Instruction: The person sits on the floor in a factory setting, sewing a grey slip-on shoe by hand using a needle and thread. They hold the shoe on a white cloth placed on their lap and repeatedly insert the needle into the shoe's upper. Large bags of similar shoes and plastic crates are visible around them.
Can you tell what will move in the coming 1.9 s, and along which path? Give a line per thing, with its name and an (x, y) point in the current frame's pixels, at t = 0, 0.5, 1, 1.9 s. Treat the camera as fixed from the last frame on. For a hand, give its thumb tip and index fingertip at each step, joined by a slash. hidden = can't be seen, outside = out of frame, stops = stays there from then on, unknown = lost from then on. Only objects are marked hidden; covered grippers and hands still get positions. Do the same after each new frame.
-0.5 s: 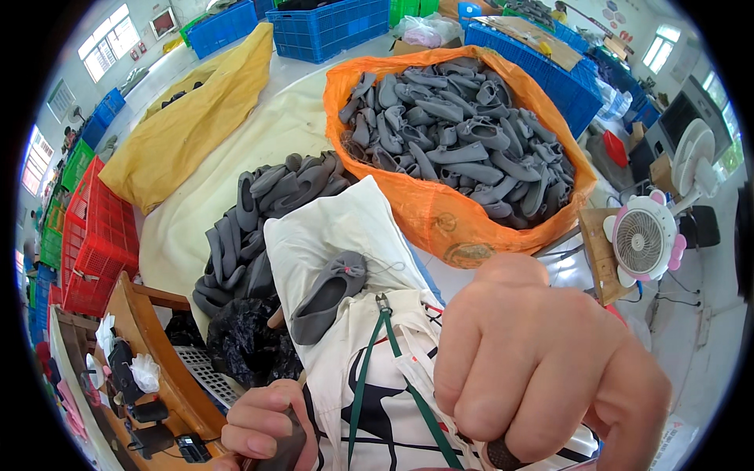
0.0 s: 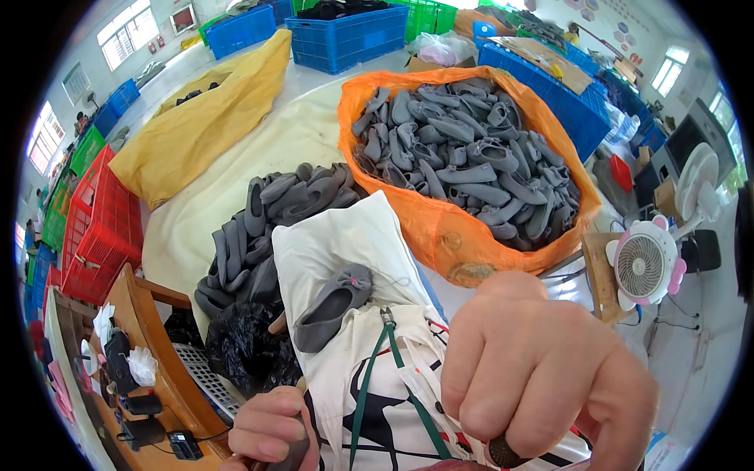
left hand: outside/(244, 459) (328, 432)/(248, 440) (331, 419)/(272, 431) (314, 452)/(264, 432)
right hand: (607, 438)/(578, 454) (619, 439)/(590, 451) (631, 427)/(605, 437) (390, 225)/(402, 200)

